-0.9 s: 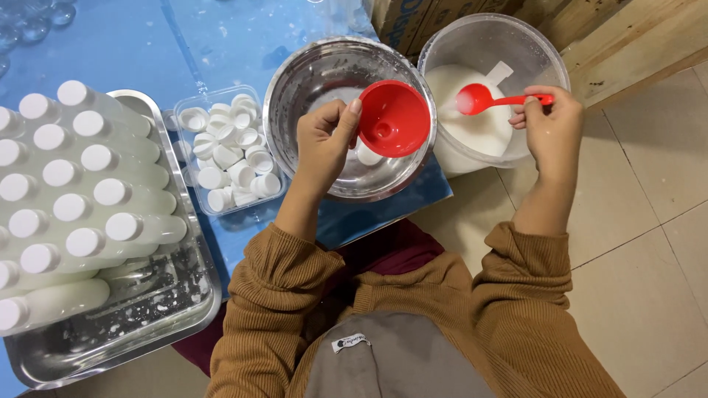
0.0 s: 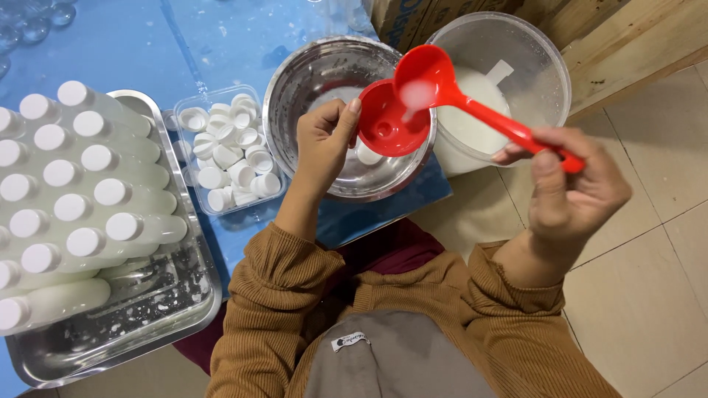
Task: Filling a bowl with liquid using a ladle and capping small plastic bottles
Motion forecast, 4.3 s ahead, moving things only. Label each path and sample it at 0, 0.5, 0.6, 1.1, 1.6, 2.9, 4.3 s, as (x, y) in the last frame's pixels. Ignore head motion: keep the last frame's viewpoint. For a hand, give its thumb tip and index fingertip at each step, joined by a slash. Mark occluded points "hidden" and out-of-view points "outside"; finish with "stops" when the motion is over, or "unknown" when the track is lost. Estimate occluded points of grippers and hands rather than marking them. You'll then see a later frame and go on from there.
red plastic ladle: (465, 104) (501, 67) (526, 61) (487, 107) (508, 94) (505, 89) (495, 91)
right hand: (540, 151)/(533, 133) (559, 142)/(553, 130) (564, 110)/(560, 93) (498, 105)/(494, 97) (570, 93)/(558, 87) (530, 104)/(522, 92) (601, 117)/(577, 99)

